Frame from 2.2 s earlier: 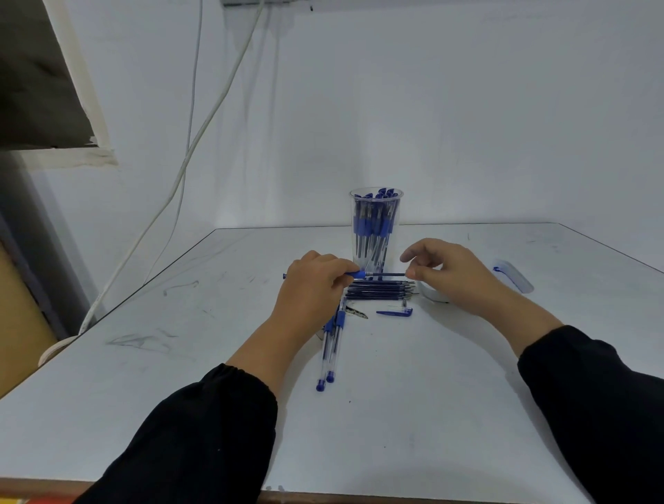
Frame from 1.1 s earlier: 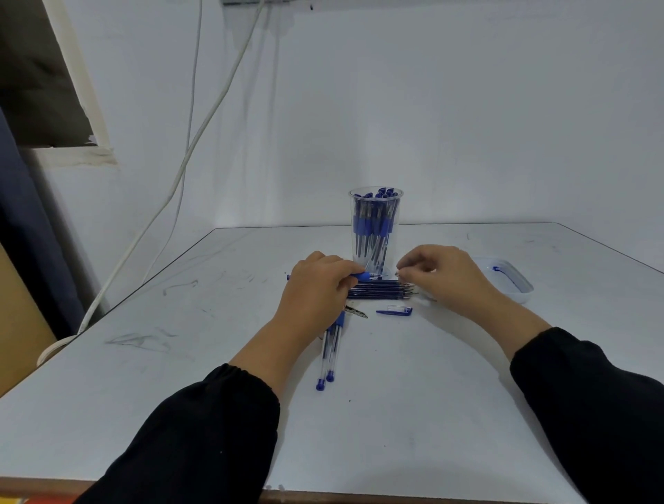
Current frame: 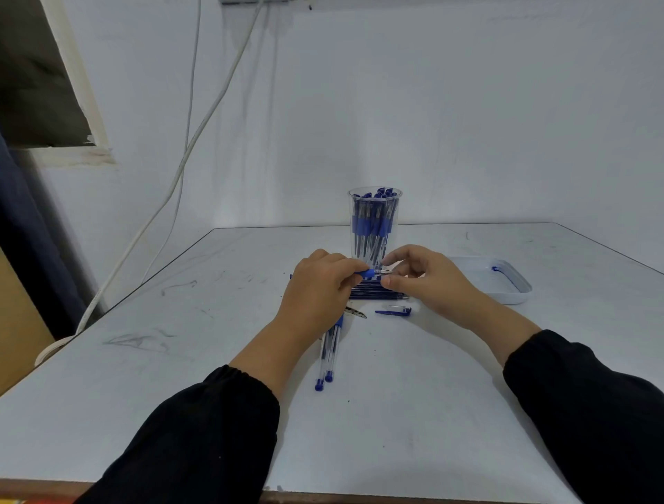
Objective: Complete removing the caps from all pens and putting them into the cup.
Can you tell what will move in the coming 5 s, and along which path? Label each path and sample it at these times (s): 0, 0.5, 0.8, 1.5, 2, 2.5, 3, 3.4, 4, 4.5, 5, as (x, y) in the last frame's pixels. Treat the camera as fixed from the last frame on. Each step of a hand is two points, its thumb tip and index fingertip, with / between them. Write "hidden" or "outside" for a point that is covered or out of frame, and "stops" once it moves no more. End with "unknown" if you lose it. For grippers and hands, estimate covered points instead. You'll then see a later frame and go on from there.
clear pen with blue grip: (343, 274) (343, 274) (343, 274) (343, 273) (344, 274) (338, 274) (341, 277) (340, 276) (347, 275) (352, 266) (403, 163)
pen cap with blue clip: (393, 312) (393, 312) (393, 312) (393, 312) (393, 312) (391, 307) (389, 280) (389, 279) (390, 276) (391, 262) (439, 146)
left hand: (355, 272)/(365, 263) (356, 274)/(367, 264) (356, 274)/(367, 264) (355, 273)/(365, 262) (356, 275)/(365, 264) (348, 274)/(359, 263) (350, 277)/(362, 268) (352, 275)/(364, 267) (361, 276)/(367, 267) (357, 266)/(365, 253) (379, 231)/(344, 205)
right hand: (379, 275)/(381, 268) (380, 276)/(380, 270) (381, 263)/(379, 277) (380, 267)/(380, 275) (382, 272)/(382, 274) (392, 303)/(395, 303) (390, 281)/(392, 281) (391, 281)/(390, 273) (389, 279)/(386, 274) (393, 262)/(394, 257) (442, 145)/(446, 135)

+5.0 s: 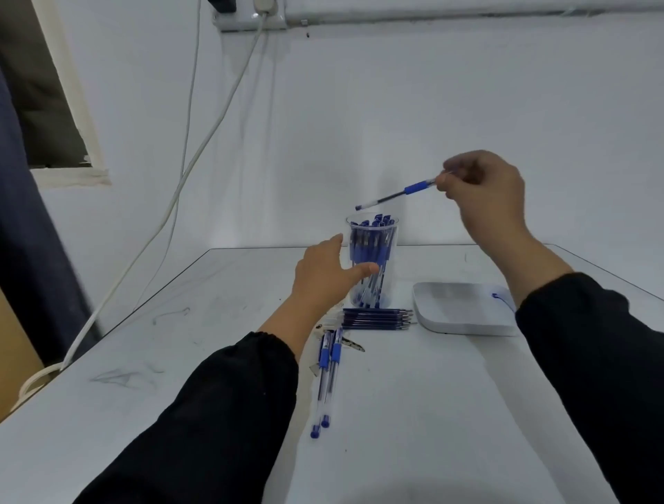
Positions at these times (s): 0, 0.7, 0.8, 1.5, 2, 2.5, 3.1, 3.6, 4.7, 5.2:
clear pen with blue grip: (400, 193) (370, 251) (369, 257) hidden hidden hidden hidden hidden hidden hidden
clear pen with blue grip: (333, 375) (333, 375) (333, 375) (333, 375) (328, 370) (336, 361) (342, 328) (333, 323) (315, 317) (329, 319)
clear pen with blue grip: (322, 382) (322, 382) (322, 382) (322, 382) (308, 380) (324, 376) stops
pen cap with blue clip: hidden hidden hidden hidden hidden hidden (381, 329) (378, 326) (388, 338) (390, 345)
left hand: (377, 261)/(341, 232) (373, 253)/(347, 231) (374, 253)/(347, 231) (333, 299)/(336, 282) (327, 300)/(329, 281) (333, 301)/(337, 288) (356, 318)/(355, 320) (367, 320)/(372, 321) (341, 312)/(350, 306) (356, 316)/(366, 311)
right hand: (440, 177)/(443, 167) (364, 202)/(366, 213) (362, 202)/(373, 222) (351, 344)/(340, 341) (355, 348)/(336, 338) (374, 347)/(358, 334) (387, 325)/(383, 321) (377, 325)/(372, 324) (400, 337)/(396, 338) (375, 312)/(373, 323)

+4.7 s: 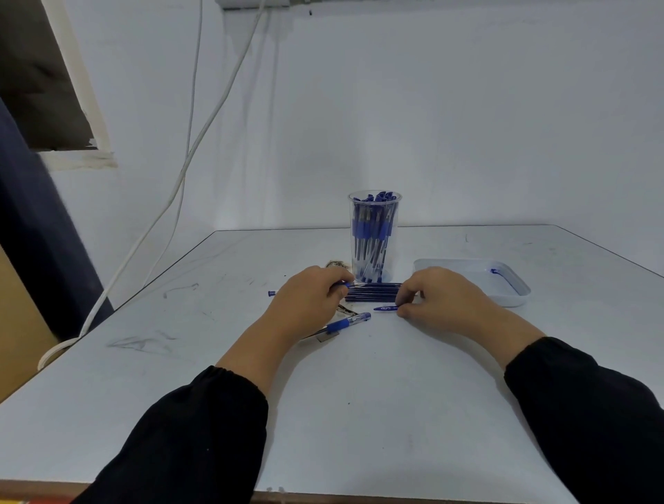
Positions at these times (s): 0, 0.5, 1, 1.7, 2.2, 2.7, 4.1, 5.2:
clear pen with blue grip: (320, 288) (333, 289) (333, 289) (333, 288) (335, 289) (335, 289) (327, 288) (302, 276)
small metal pen tip: hidden (376, 287) (377, 288) (378, 288) (378, 288) (380, 289) (412, 310) (413, 312)
left hand: (344, 283)/(353, 278) (358, 286)/(368, 281) (361, 280)/(368, 279) (362, 279)/(369, 278) (363, 280)/(370, 278) (364, 280)/(370, 279) (355, 277)/(362, 277) (323, 267)/(332, 261)
right hand: (400, 307)/(397, 308) (377, 282)/(375, 293) (378, 275)/(377, 288) (380, 279)/(377, 282) (382, 280)/(378, 286) (380, 293)/(377, 284) (413, 314)/(404, 303) (427, 276)/(424, 277)

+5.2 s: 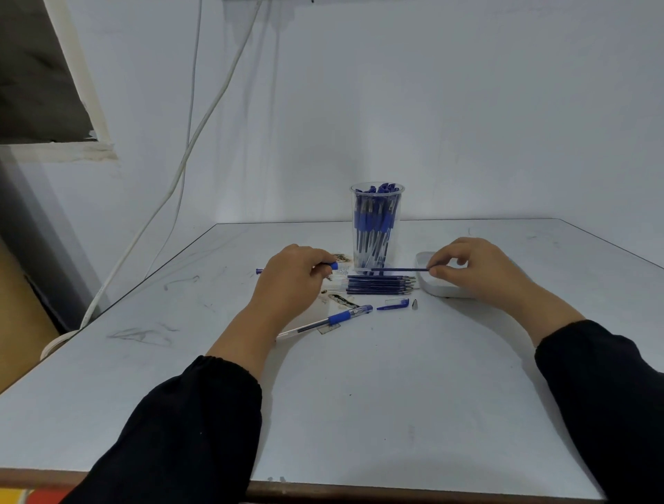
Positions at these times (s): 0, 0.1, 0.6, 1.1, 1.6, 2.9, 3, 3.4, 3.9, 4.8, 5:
clear pen with blue grip: (303, 268) (299, 268) (306, 269) (307, 269) (307, 270) (316, 274) (316, 274) (318, 274) (324, 274) (312, 269) (320, 271)
blue ink refill: (386, 269) (386, 270) (369, 272) (371, 276) (373, 276) hidden hidden hidden hidden hidden hidden
blue ink refill: hidden hidden hidden hidden hidden (451, 278) (449, 273) (406, 261) (384, 272) (381, 264) (379, 267)
left hand: (324, 258)/(334, 253) (321, 256)/(331, 251) (329, 261)/(338, 255) (329, 261)/(338, 255) (330, 262)/(340, 257) (339, 267)/(348, 263) (339, 267)/(348, 263) (339, 265)/(351, 257) (345, 264)/(357, 257) (334, 261)/(344, 255) (343, 263)/(353, 259)
right hand: (429, 269)/(426, 269) (432, 268)/(429, 269) (403, 263)/(397, 265) (405, 265)/(397, 268) (408, 265)/(399, 268) (460, 280)/(450, 279) (458, 277)/(447, 275) (416, 257)/(406, 258) (395, 265)/(383, 267) (423, 264)/(420, 263) (409, 261)/(405, 266)

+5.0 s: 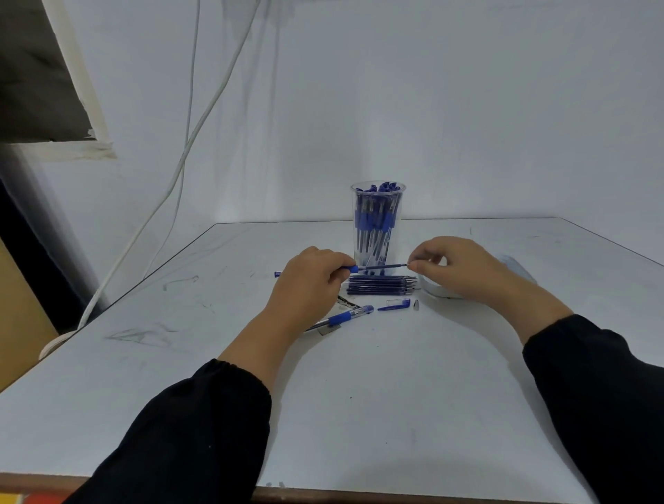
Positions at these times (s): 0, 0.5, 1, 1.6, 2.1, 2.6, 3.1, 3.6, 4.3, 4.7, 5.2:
clear pen with blue grip: (321, 271) (332, 275) (333, 274) (336, 272) (337, 271) (338, 270) (336, 269) (326, 266) (335, 273) (342, 276) (343, 276)
pen cap with blue clip: (394, 306) (394, 306) (394, 306) (394, 306) (394, 306) (394, 306) (394, 306) (395, 306) (391, 277) stops
small metal pen tip: (416, 304) (416, 304) (405, 277) (381, 270) (381, 268) (382, 268) (380, 267) (371, 261) hidden hidden hidden
left hand: (343, 263)/(353, 258) (356, 267)/(366, 262) (355, 267)/(364, 261) (356, 266)/(366, 259) (357, 267)/(367, 259) (361, 269)/(369, 261) (357, 268)/(368, 259) (344, 261)/(355, 253) (352, 266)/(365, 258) (369, 270)/(373, 267) (383, 264)/(384, 262)
right hand: (410, 261)/(406, 266) (402, 273)/(394, 269) (405, 275)/(404, 270) (383, 270)/(383, 266) (381, 258)/(378, 277) (384, 255)/(383, 278) (378, 262)/(379, 272) (398, 298)/(394, 292) (402, 278)/(396, 270) (393, 283)/(392, 271) (389, 285)/(388, 274)

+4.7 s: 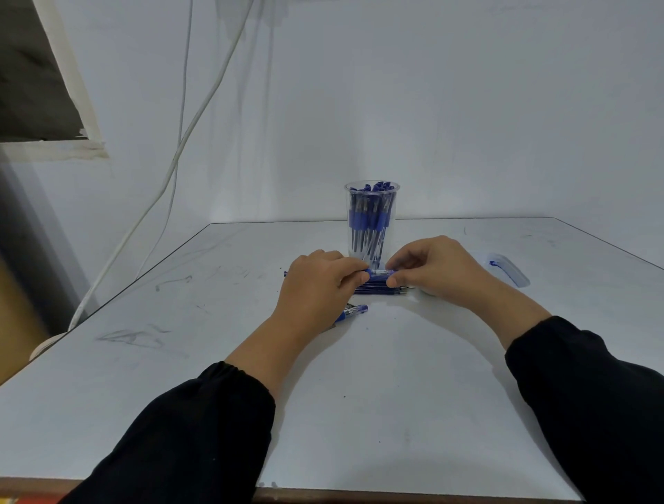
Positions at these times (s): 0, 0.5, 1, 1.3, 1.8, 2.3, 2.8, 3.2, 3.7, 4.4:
clear pen with blue grip: (336, 275) (337, 275) (338, 275) (338, 274) (380, 219) (394, 148) (367, 224) hidden hidden hidden
clear pen with blue grip: (338, 318) (338, 318) (338, 318) (338, 318) (338, 318) (338, 318) (338, 318) (338, 318) (316, 319) (335, 301)
pen cap with blue clip: (382, 276) (383, 276) (382, 276) (382, 276) (420, 210) (416, 122) hidden hidden hidden hidden
left hand: (363, 269)/(367, 266) (377, 263)/(378, 261) (374, 266)/(377, 265) (373, 266)/(376, 269) (341, 234)/(326, 207) (385, 215)/(347, 198) (378, 211)/(354, 202) (374, 225)/(342, 209) (332, 264)/(337, 250) (367, 297)/(367, 301)
right hand: (387, 282)/(386, 270) (383, 285)/(382, 273) (382, 285)/(383, 274) (381, 284)/(384, 272) (426, 212)/(429, 200) (419, 121)/(413, 109) (355, 171)/(364, 185) (381, 167)/(376, 173) (353, 305)/(343, 296) (377, 298)/(372, 293)

